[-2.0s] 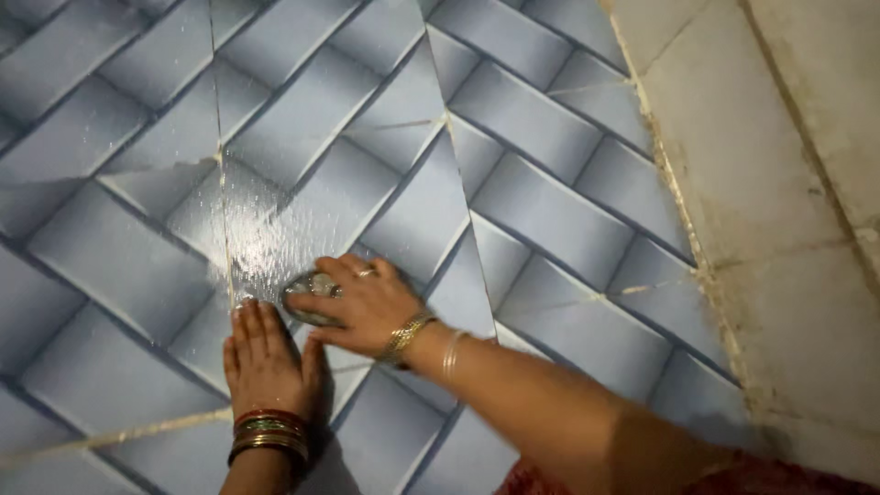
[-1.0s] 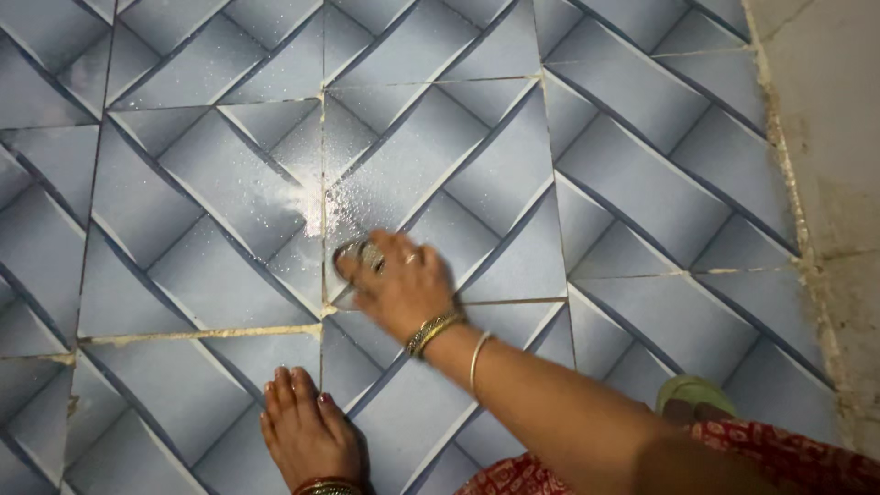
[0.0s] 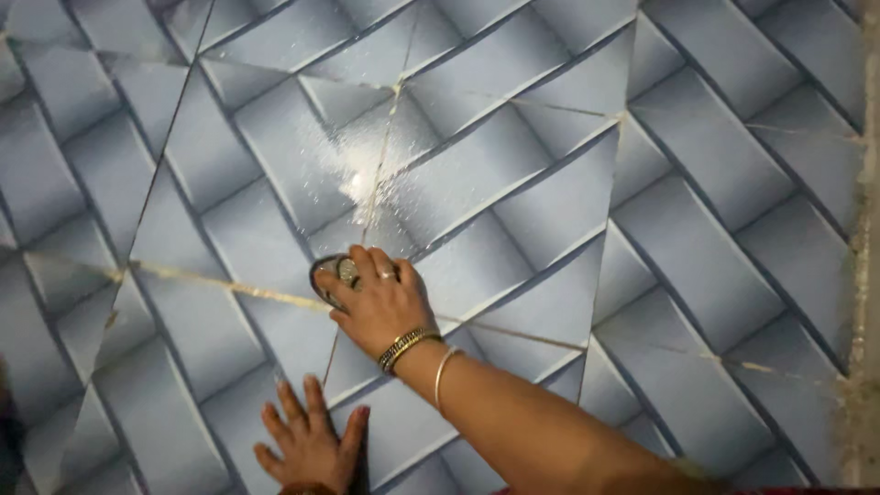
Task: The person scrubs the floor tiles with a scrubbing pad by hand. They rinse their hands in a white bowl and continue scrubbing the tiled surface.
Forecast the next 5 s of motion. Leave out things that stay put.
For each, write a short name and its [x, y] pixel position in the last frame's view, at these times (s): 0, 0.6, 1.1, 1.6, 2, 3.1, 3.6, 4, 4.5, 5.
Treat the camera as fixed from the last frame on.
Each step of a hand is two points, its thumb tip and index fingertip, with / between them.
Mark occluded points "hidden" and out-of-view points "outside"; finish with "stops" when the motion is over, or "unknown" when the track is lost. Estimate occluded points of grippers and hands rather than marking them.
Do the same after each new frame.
dark oval scrubber with patterned top: [340, 279] [409, 301] [502, 297] [568, 278] [543, 290] [446, 243] [438, 217] [535, 204] [509, 216] [480, 198]
left hand: [365, 410]/[307, 376] [423, 376]/[362, 317] [457, 304]/[447, 262] [472, 299]/[451, 254] [482, 308]/[448, 257] [475, 354]/[405, 270] [507, 333]/[418, 243] [503, 323]/[425, 234] [477, 306]/[403, 228] [479, 315]/[408, 227]
right hand: [335, 323]/[319, 281] [412, 341]/[400, 306] [489, 335]/[483, 288] [548, 312]/[545, 266] [527, 311]/[524, 267] [450, 281]/[432, 250] [438, 244]/[427, 201] [508, 235]/[522, 191] [487, 247]/[496, 198] [461, 231]/[467, 188]

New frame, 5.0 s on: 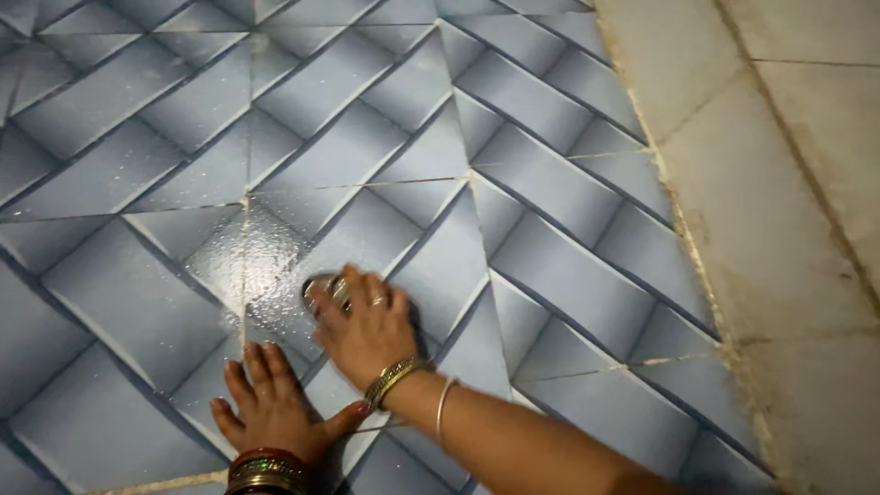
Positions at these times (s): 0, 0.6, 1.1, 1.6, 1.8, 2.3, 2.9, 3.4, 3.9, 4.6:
dark oval scrubber with patterned top: [330, 296] [269, 310] [276, 277] [288, 261] [284, 283] [283, 278] [279, 269] [269, 315] [314, 218] [293, 243]
left hand: [365, 415]/[264, 347] [368, 408]/[258, 352] [364, 410]/[256, 352] [366, 408]/[254, 353] [368, 412]/[258, 355] [367, 408]/[258, 352] [366, 400]/[263, 348] [368, 405]/[269, 352] [298, 368]/[262, 357] [292, 356]/[251, 343]
right hand: [319, 334]/[315, 290] [267, 349]/[252, 307] [277, 319]/[264, 274] [281, 309]/[270, 266] [286, 332]/[267, 292] [286, 315]/[269, 273] [267, 320]/[251, 279] [280, 341]/[255, 304] [288, 274]/[288, 222] [292, 290]/[274, 245]

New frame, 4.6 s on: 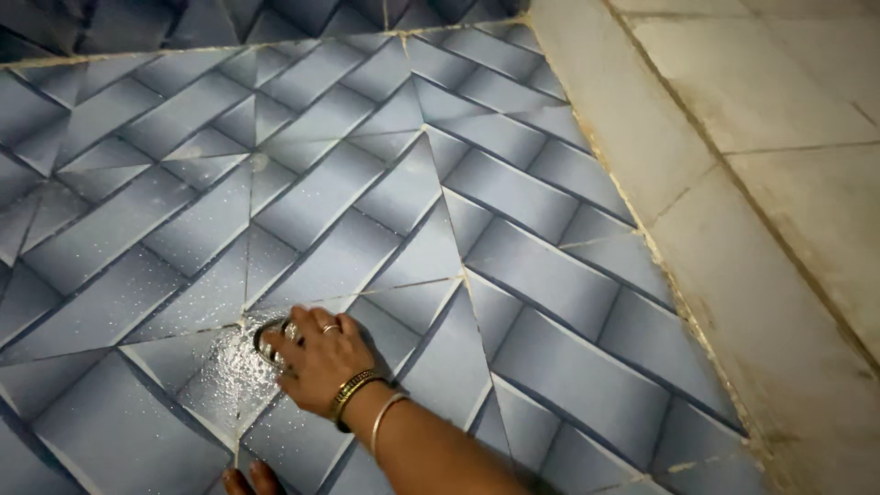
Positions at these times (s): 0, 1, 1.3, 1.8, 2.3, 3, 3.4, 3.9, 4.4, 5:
dark oval scrubber with patterned top: [280, 341] [275, 330] [279, 329] [240, 377] [271, 332] [272, 348] [266, 405] [295, 385] [299, 381] [305, 416]
left hand: [278, 455]/[237, 444] [319, 471]/[251, 442] [350, 487]/[256, 442] [352, 487]/[257, 448] [361, 493]/[256, 444] [357, 491]/[255, 438] [368, 494]/[251, 436] [368, 494]/[262, 438] [374, 493]/[264, 438] [370, 487]/[253, 425]
right hand: [277, 388]/[262, 344] [258, 379]/[253, 337] [266, 374]/[262, 334] [247, 407]/[235, 364] [257, 385]/[249, 341] [253, 399]/[252, 347] [274, 428]/[264, 380] [294, 437]/[276, 390] [289, 432]/[280, 384] [294, 396]/[298, 366]

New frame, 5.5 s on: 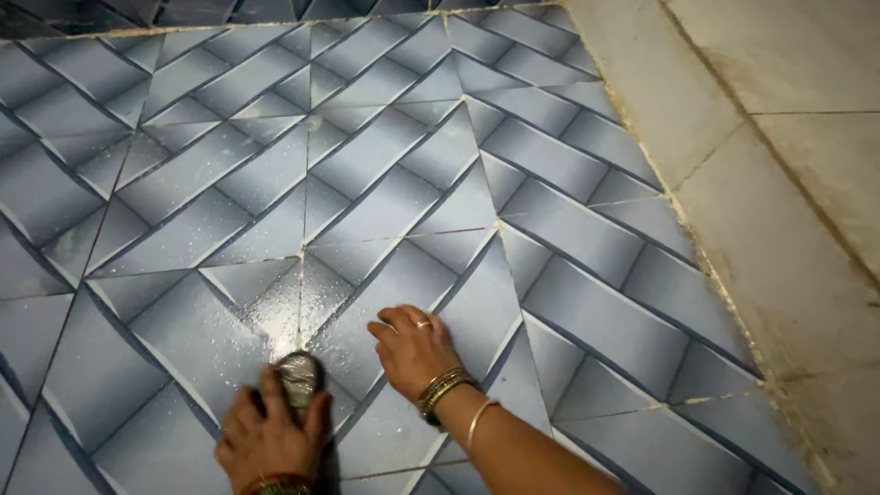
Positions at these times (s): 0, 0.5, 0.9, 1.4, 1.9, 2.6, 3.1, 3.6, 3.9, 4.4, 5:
dark oval scrubber with patterned top: [297, 385] [289, 400] [351, 398] [283, 397] [241, 406] [356, 379] [362, 374] [326, 345] [275, 360] [288, 350] [349, 410]
left hand: [328, 396]/[270, 366] [324, 411]/[269, 389] [369, 414]/[325, 384] [313, 414]/[261, 383] [284, 418]/[231, 394] [365, 393]/[327, 357] [380, 391]/[343, 355] [348, 360]/[305, 330] [315, 371]/[279, 347] [325, 364]/[302, 339] [383, 412]/[356, 376]
right hand: [380, 348]/[371, 326] [392, 357]/[377, 325] [392, 355]/[378, 325] [394, 357]/[381, 326] [389, 358]/[379, 327] [399, 360]/[387, 329] [395, 367]/[384, 333] [378, 374]/[375, 331] [368, 373]/[370, 324] [372, 369]/[376, 320] [388, 356]/[380, 319]

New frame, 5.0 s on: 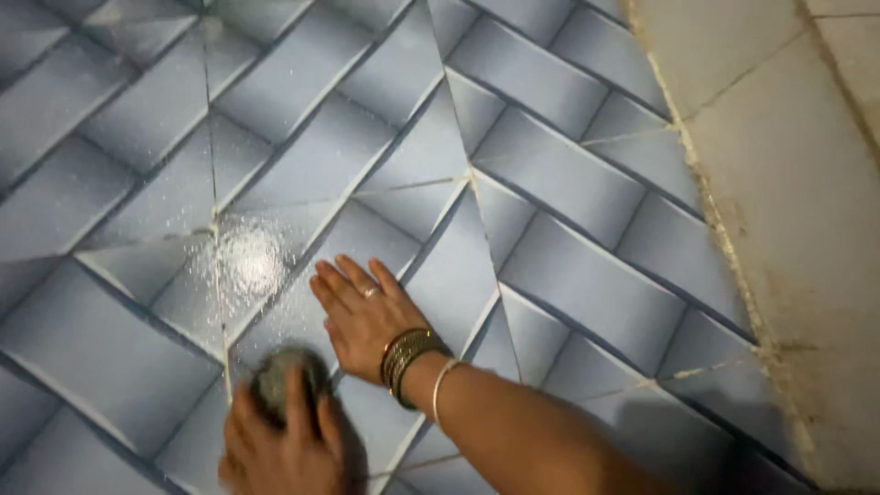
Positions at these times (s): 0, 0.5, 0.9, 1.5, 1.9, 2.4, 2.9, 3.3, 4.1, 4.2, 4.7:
dark oval scrubber with patterned top: [287, 388] [257, 364] [252, 347] [267, 312] [266, 335] [277, 300] [287, 255] [312, 289] [349, 309] [353, 335] [334, 299]
left hand: [329, 386]/[294, 348] [296, 364]/[263, 330] [283, 342]/[247, 311] [305, 322]/[277, 283] [295, 337]/[264, 301] [312, 316]/[280, 281] [294, 278]/[273, 241] [280, 314]/[252, 276] [291, 310]/[259, 268] [292, 311]/[266, 266] [291, 309]/[270, 263]
right hand: [332, 322]/[321, 277] [334, 327]/[323, 279] [317, 336]/[308, 285] [321, 331]/[316, 282] [322, 330]/[314, 282] [325, 328]/[315, 272] [304, 297]/[311, 244] [286, 317]/[312, 261] [325, 329]/[336, 274] [328, 358]/[334, 305] [309, 330]/[315, 279]

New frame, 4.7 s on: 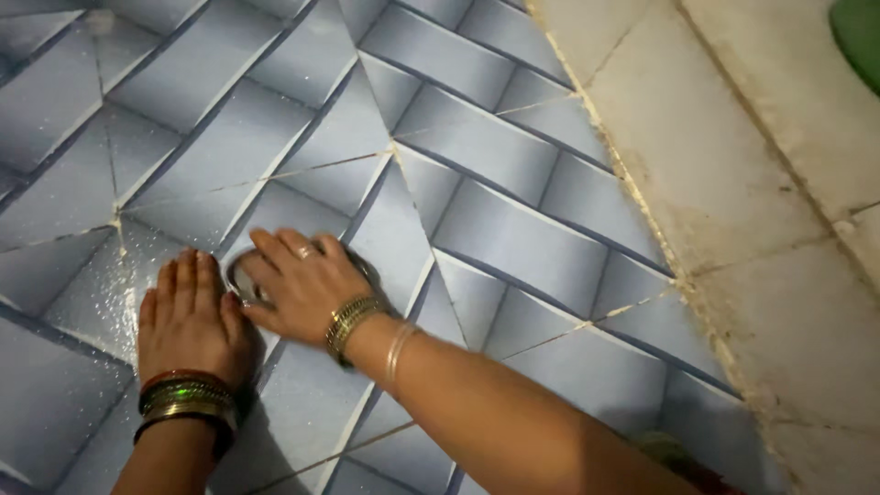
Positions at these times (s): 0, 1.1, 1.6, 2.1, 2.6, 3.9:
dark oval scrubber with patterned top: [272, 278] [305, 269] [356, 294] [321, 232] [363, 184] [476, 194]
left hand: [228, 295]/[201, 252] [225, 305]/[199, 259] [306, 294]/[279, 255] [298, 293]/[264, 256] [294, 292]/[264, 254] [336, 311]/[309, 271]
right hand: [249, 311]/[250, 259] [281, 318]/[276, 248] [341, 311]/[335, 246] [313, 251]/[327, 186] [320, 218]/[346, 158] [430, 224]/[453, 198]

